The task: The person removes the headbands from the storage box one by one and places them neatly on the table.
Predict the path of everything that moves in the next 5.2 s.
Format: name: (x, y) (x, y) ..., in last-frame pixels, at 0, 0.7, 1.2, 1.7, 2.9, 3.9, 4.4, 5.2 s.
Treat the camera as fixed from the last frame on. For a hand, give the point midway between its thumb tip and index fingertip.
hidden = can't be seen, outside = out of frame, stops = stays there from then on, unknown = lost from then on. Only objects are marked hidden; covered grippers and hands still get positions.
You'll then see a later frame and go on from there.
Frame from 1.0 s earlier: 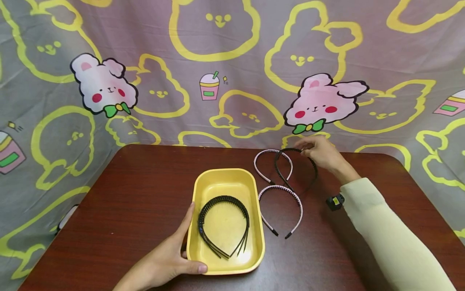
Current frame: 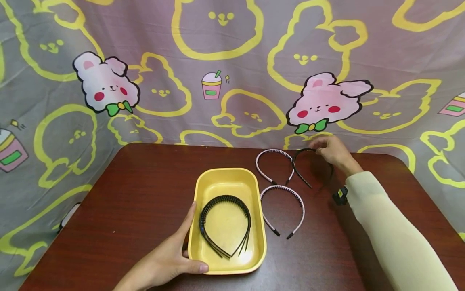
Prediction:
right hand: (314, 150) (319, 153) (318, 154) (317, 153) (318, 149) (300, 150) (287, 156) (261, 170)

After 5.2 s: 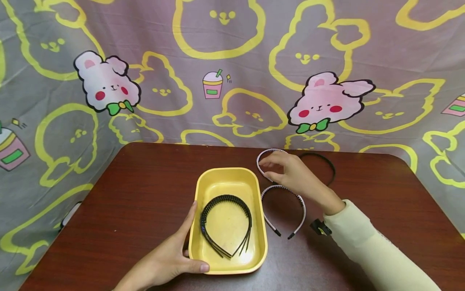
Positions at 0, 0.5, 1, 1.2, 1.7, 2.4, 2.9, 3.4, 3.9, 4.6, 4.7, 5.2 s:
black toothed headband: (226, 225) (226, 225) (226, 225) (226, 225) (226, 225) (226, 225) (226, 225) (226, 224) (228, 223) (229, 222) (229, 221) (234, 215)
right hand: (262, 170) (249, 178) (237, 188) (234, 191) (231, 194) (225, 196) (225, 198) (227, 198) (227, 198) (227, 195) (227, 194) (231, 187)

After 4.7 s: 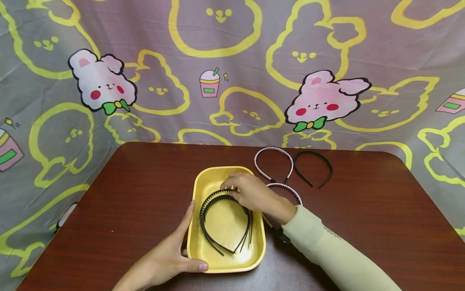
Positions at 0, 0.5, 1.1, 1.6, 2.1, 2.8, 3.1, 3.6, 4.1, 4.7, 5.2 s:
black toothed headband: (227, 220) (232, 213) (242, 206) (258, 200) (283, 199) (307, 207) (315, 211) (323, 216) (329, 217) stops
right hand: (225, 193) (228, 186) (238, 177) (257, 173) (285, 171) (310, 181) (320, 186) (329, 192) stops

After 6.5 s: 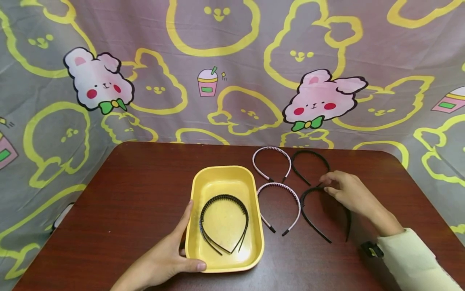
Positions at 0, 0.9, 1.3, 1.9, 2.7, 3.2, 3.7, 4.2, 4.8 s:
right hand: (323, 186) (305, 182) (293, 180) (269, 183) (243, 190) (230, 192) (225, 192) (222, 192) (221, 195)

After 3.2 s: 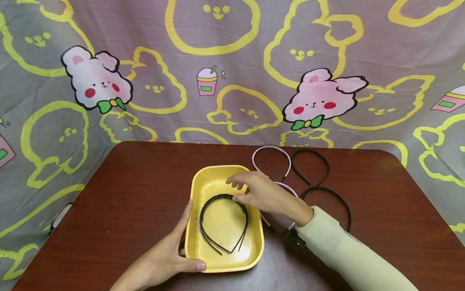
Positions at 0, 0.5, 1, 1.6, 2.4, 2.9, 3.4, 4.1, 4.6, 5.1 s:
right hand: (230, 192) (224, 192) (221, 192) (221, 195) (223, 198) (223, 198) (224, 197) (222, 195) (221, 193) (222, 189)

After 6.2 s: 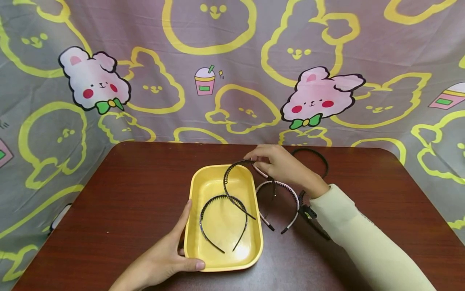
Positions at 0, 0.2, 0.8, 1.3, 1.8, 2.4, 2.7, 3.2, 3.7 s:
glossy black toothed headband: (250, 188) (261, 184) (293, 176) (309, 170) (322, 168) (336, 169) (340, 168) (350, 168) (351, 171)
right hand: (250, 163) (262, 160) (295, 153) (311, 149) (326, 147) (339, 149) (343, 150) (353, 150) (356, 153)

